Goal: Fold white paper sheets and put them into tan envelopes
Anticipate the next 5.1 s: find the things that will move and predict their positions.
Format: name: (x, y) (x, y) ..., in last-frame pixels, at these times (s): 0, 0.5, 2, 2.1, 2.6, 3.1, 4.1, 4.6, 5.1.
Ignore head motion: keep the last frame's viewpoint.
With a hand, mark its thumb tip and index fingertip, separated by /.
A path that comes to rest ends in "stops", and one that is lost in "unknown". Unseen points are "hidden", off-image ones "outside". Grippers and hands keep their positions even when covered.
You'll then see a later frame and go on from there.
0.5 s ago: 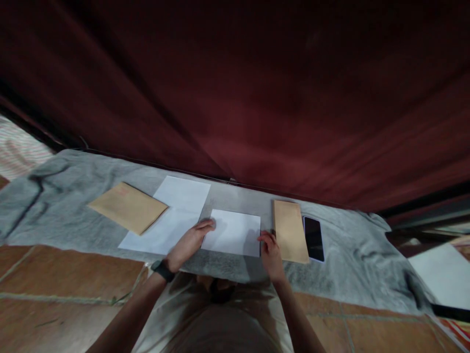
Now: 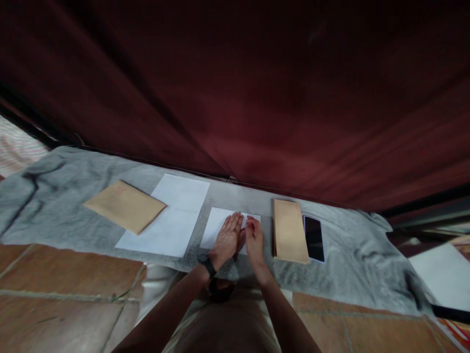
left hand: (242, 233)/(244, 219) (229, 229)/(228, 215) (237, 230)/(237, 217) (240, 230)/(239, 217) (239, 242)/(240, 227) (237, 269)/(239, 250) (235, 274)/(237, 256) (235, 236)/(232, 219) (223, 228)/(216, 213)
right hand: (249, 225)/(246, 223) (250, 225)/(247, 221) (255, 237)/(252, 230) (254, 237)/(252, 230) (254, 237)/(251, 232) (250, 238)/(245, 232) (236, 254)/(230, 243) (239, 259)/(232, 247) (243, 257)/(238, 244)

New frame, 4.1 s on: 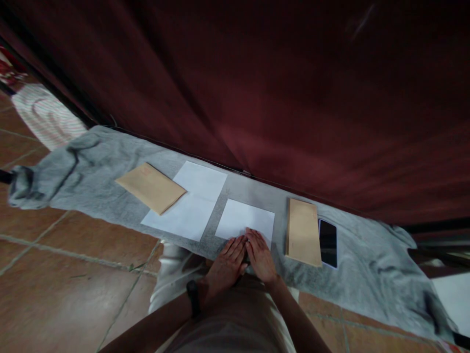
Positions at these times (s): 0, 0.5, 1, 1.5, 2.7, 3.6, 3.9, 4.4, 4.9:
left hand: (246, 264)/(249, 247) (249, 228)/(247, 212) (238, 219)/(232, 203) (237, 219)/(231, 203) (234, 202)/(238, 204) (217, 240)/(226, 241) (237, 231)/(243, 221) (244, 225)/(246, 211) (236, 226)/(232, 210)
right hand: (248, 245)/(243, 234) (251, 250)/(245, 238) (255, 249)/(251, 236) (257, 231)/(259, 217) (277, 216)/(268, 210) (270, 256)/(260, 249) (265, 241)/(259, 231) (255, 225)/(254, 213) (259, 227)/(260, 215)

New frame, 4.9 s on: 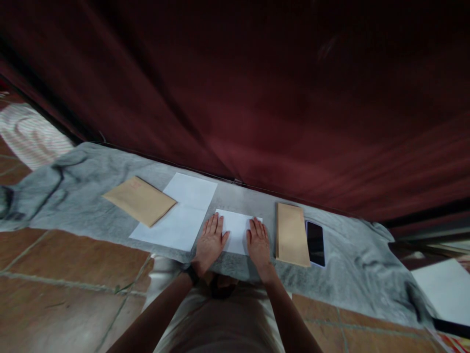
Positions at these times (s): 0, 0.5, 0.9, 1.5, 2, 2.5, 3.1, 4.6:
left hand: (227, 233)/(222, 218) (216, 233)/(214, 218) (216, 231)/(215, 223) (216, 230)/(213, 234) (214, 229)/(213, 219) (240, 233)/(240, 218) (236, 235)/(238, 221) (232, 235)/(231, 219)
right hand: (250, 233)/(250, 221) (255, 234)/(260, 222) (255, 234)/(261, 223) (249, 249)/(249, 234) (234, 241)/(236, 227) (242, 237)/(241, 224) (242, 238)/(245, 224) (247, 239)/(251, 224)

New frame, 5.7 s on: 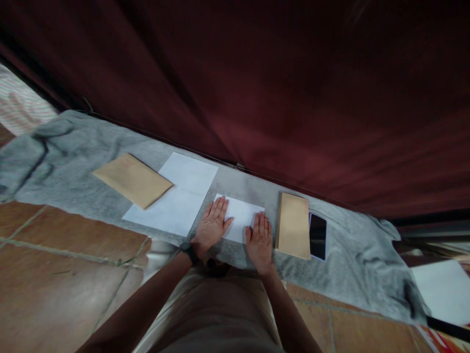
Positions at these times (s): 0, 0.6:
right hand: (249, 229)/(257, 215) (235, 236)/(243, 220)

